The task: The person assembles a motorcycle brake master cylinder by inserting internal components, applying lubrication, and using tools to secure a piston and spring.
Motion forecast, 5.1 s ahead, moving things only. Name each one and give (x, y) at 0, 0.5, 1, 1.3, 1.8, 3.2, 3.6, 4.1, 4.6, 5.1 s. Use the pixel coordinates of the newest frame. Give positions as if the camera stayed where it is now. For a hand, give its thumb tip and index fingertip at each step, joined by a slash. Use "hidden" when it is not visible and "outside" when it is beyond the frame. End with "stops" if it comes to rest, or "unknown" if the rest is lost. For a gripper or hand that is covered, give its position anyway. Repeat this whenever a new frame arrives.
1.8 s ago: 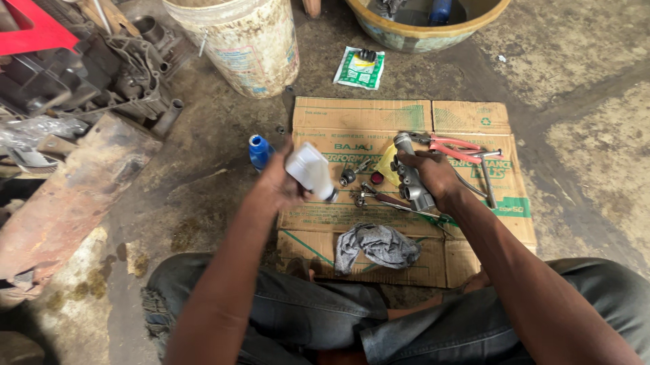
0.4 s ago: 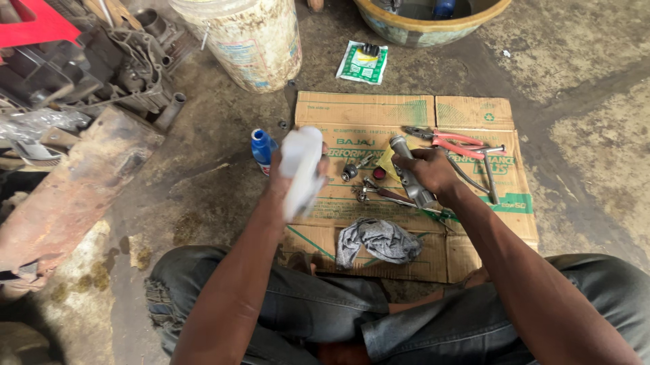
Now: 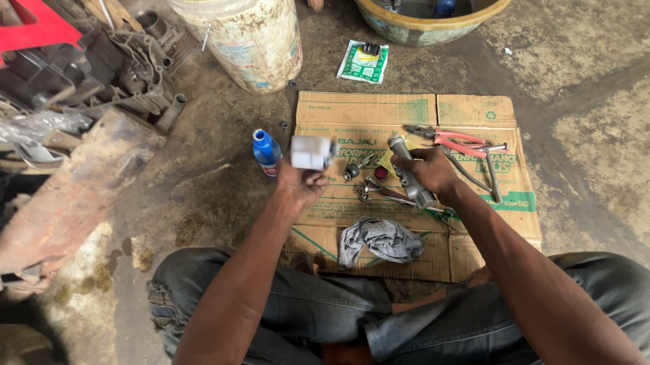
white plastic brake fluid reservoir: (311, 153) (321, 182) (341, 171) (342, 173) (337, 175) (339, 180) (337, 182) (333, 182) (339, 182) (341, 186)
metal master cylinder body: (410, 174) (409, 174) (404, 173) (386, 182) (375, 185) (374, 197) (373, 199) (369, 201) (373, 207) (377, 214)
left hand: (299, 146)/(324, 147) (304, 134)/(336, 155) (305, 137)/(339, 142) (311, 135)/(339, 146) (311, 139)/(333, 147) (335, 157)/(340, 161) (327, 173)/(351, 169) (334, 165)/(366, 170) (362, 178)/(374, 181) (363, 184)/(375, 186)
right hand: (394, 161)/(402, 162) (394, 161)/(401, 162) (392, 156)/(395, 162) (378, 161)/(378, 166) (367, 167)/(364, 169) (366, 175)/(357, 175) (363, 181)/(355, 173) (359, 180)/(351, 176) (363, 183)/(357, 193) (367, 186)/(358, 187)

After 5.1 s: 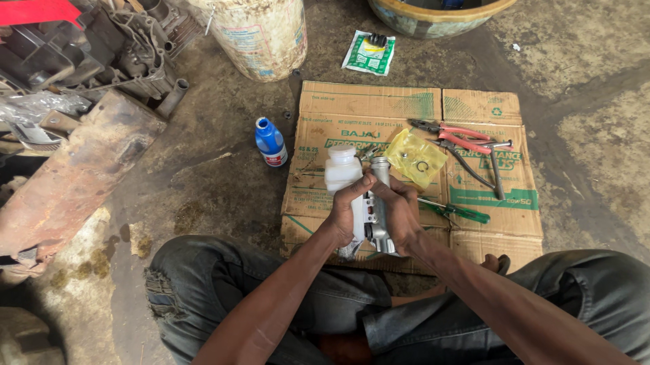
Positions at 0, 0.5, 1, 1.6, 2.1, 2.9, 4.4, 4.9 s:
white plastic brake fluid reservoir: (345, 177) (350, 182) (352, 185) (340, 173) (305, 162) (316, 157) (313, 149) (313, 149)
metal master cylinder body: (381, 207) (383, 209) (384, 210) (373, 200) (345, 183) (328, 193) stops
left hand: (368, 176)/(379, 179) (378, 192)/(382, 188) (383, 194)/(382, 183) (366, 177)/(377, 174) (314, 155)/(346, 157) (342, 169)/(335, 163) (338, 156)/(327, 159) (338, 155)/(326, 156)
right hand: (372, 178)/(362, 179) (378, 188)/(370, 191) (381, 187)/(373, 189) (377, 170)/(370, 162) (404, 160)/(409, 146) (406, 172)/(400, 160) (387, 192)/(377, 187) (372, 191)/(364, 182)

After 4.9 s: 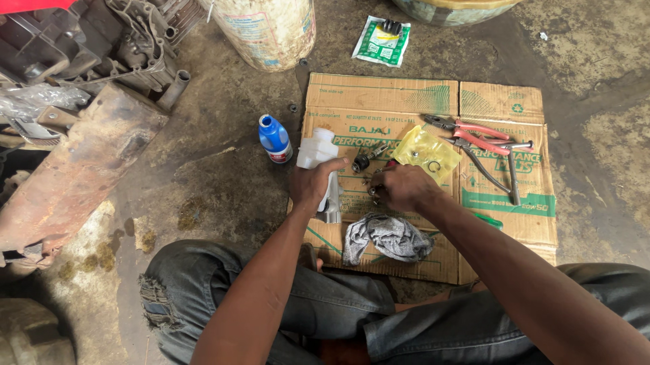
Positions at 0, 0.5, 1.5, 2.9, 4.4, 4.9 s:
small metal screw: hidden (384, 180) (358, 170) hidden hidden hidden
right hand: (380, 196)/(371, 185) (389, 185)/(386, 179) (365, 173)/(364, 170) (335, 201)/(335, 197) (336, 199)/(335, 195) (336, 196)/(336, 191)

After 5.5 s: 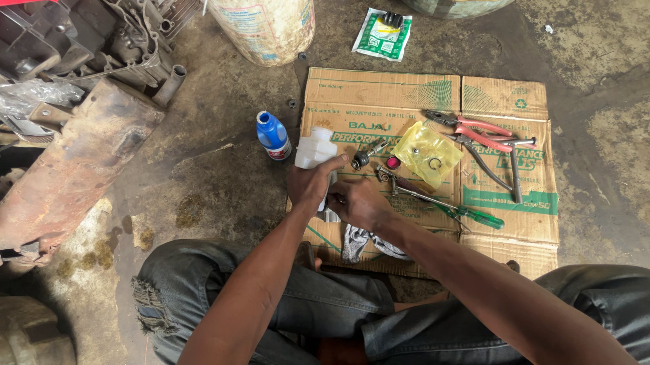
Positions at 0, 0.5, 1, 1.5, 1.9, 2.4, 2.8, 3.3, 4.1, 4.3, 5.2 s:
long green-handled screwdriver: (456, 209) (456, 209) (456, 209) (456, 209) (456, 209) (456, 209) (461, 214) (388, 192) (374, 198) (374, 204) (346, 199)
right hand: (335, 200)/(332, 194) (330, 203)/(336, 191) (338, 201)/(338, 190) (333, 202)/(333, 193) (330, 194)/(334, 194) (458, 218)/(460, 201) (466, 207)/(468, 197) (402, 180)/(403, 174) (393, 184)/(380, 173) (394, 188)/(399, 187) (366, 181)/(387, 177)

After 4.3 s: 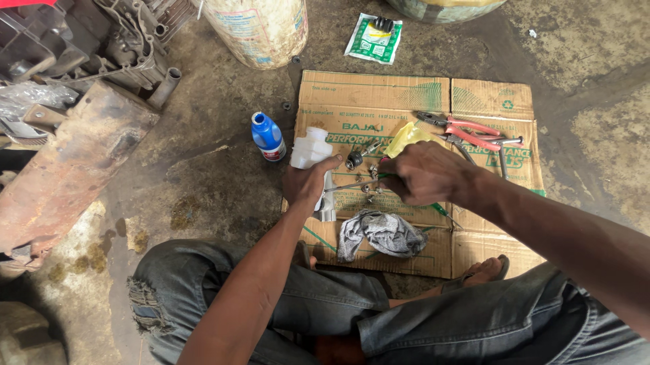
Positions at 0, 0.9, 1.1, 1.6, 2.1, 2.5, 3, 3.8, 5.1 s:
long green-handled screwdriver: (374, 181) (362, 174) (369, 176) (373, 178) (374, 184) (377, 185) (379, 186) (370, 180) (382, 184)
right hand: (389, 183)/(394, 182) (361, 176)/(382, 172) (376, 182)/(390, 176) (372, 197)/(368, 166) (375, 174)/(387, 181) (374, 184)/(386, 195) (376, 182)/(387, 199) (378, 184)/(373, 163) (394, 190)/(388, 168)

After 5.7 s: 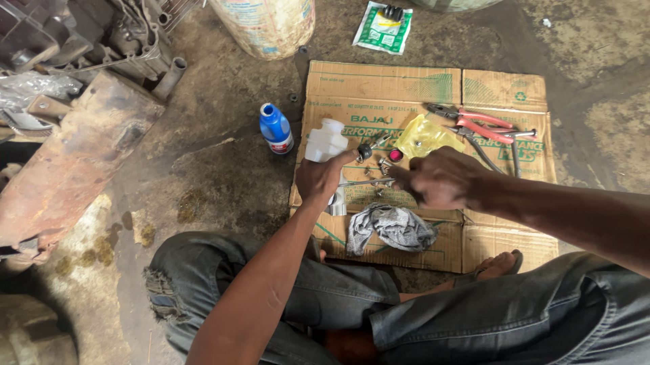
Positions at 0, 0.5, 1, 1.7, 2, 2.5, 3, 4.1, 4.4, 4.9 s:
white plastic brake fluid reservoir: (326, 144) (329, 146) (331, 145) (335, 144) stops
long green-handled screwdriver: (391, 179) (390, 175) (394, 178) (401, 191) (398, 184) stops
right hand: (412, 183)/(396, 171) (408, 194)/(395, 180) (405, 189)/(394, 168) (402, 181)/(404, 201) (405, 195)/(398, 173) (405, 191)/(403, 171) (407, 194)/(403, 170) (407, 196)/(417, 201) (400, 192)/(399, 181) (408, 196)/(409, 175)

